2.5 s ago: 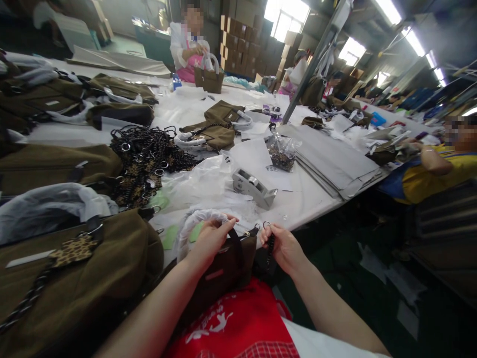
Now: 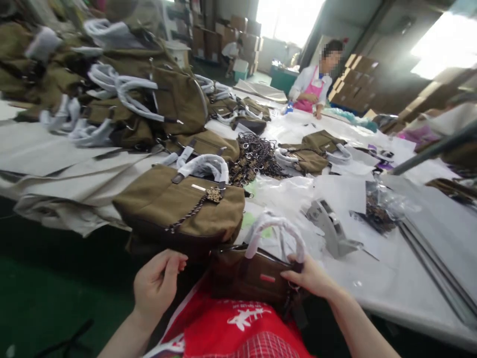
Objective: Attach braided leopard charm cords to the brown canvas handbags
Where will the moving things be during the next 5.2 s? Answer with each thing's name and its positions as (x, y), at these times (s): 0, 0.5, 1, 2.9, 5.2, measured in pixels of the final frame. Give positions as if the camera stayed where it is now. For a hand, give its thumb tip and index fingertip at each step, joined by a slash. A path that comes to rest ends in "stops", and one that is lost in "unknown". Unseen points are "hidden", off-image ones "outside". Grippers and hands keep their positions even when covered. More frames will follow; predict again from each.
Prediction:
brown canvas handbag with wrapped handles: (255, 275) (232, 238) (212, 205) (378, 124) (371, 151)
braided leopard charm cord: (292, 293) (269, 253) (251, 221) hidden hidden
left hand: (177, 257)/(184, 262) (54, 247)/(82, 236) (112, 239)/(122, 236) (242, 217)/(242, 204) unknown

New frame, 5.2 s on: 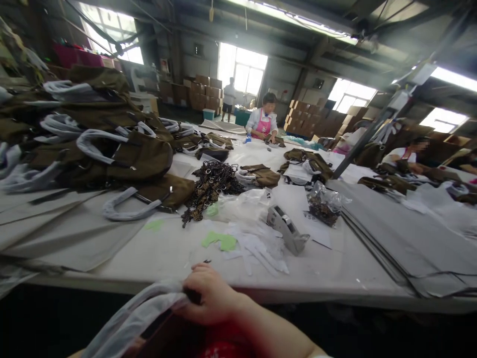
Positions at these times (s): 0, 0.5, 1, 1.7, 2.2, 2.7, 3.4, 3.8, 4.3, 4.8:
brown canvas handbag with wrapped handles: (164, 336) (164, 329) outside outside outside outside outside outside outside outside
small green paper piece: hidden hidden hidden hidden hidden hidden hidden (205, 244) (153, 291) hidden
right hand: (174, 315)/(194, 303) (174, 339)/(171, 300) outside outside unknown

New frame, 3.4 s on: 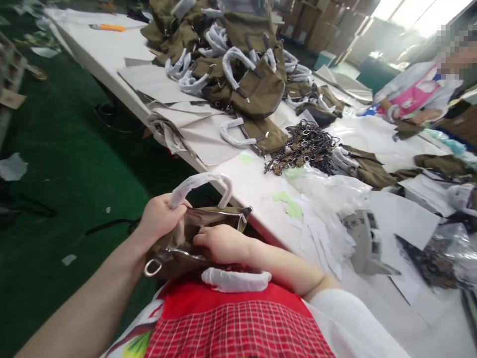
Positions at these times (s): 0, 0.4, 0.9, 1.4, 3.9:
brown canvas handbag with wrapped handles: (198, 244) (206, 237) (207, 234) (203, 241) (211, 249)
small green paper piece: hidden (278, 197) (248, 206) hidden hidden
left hand: (184, 209)/(190, 209) (192, 209)/(196, 210) (193, 209)/(200, 208) (191, 212)/(200, 209) (240, 219)/(236, 224)
right hand: (199, 252)/(197, 252) (283, 201)/(278, 194) (254, 207)/(246, 206) unknown

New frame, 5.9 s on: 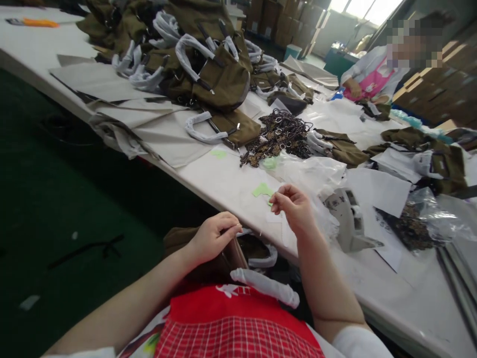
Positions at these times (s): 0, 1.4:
brown canvas handbag with wrapped handles: (212, 254) (204, 259)
white tissue strip: (269, 207) (222, 233)
left hand: (239, 228)/(241, 236) (219, 223)/(225, 232)
right hand: (276, 195)/(280, 198) (226, 233)/(228, 242)

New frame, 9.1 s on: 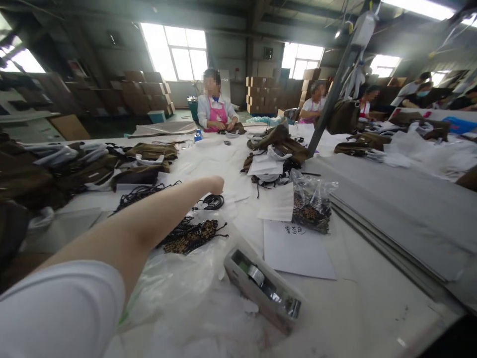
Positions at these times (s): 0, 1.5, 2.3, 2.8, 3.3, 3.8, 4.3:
coiled black strap: (212, 201) outside outside outside stops
left hand: (230, 192)/(229, 187) outside outside outside outside outside outside

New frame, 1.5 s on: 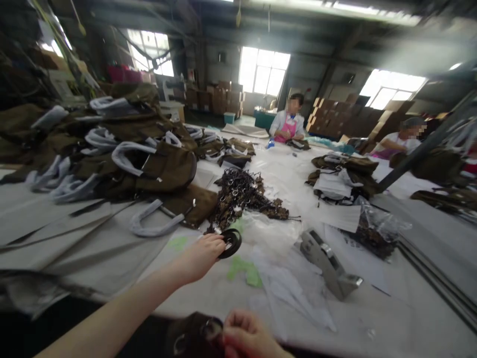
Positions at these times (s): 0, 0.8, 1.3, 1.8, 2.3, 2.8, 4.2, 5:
brown canvas handbag with wrapped handles: (198, 336) (199, 340) (202, 339) (205, 339) (209, 346) (209, 336) (212, 322) (225, 350)
coiled black strap: (229, 243) (227, 265) (227, 273) stops
left hand: (217, 257)/(226, 256) (211, 278)/(214, 269) (197, 278)/(213, 273) (204, 286)/(214, 289) (206, 298)/(214, 279) (205, 301)/(213, 290) (218, 290)/(217, 299) (225, 311)/(228, 321)
right hand: (221, 330)/(222, 342) (221, 300)/(224, 311) (217, 298)/(223, 309) unknown

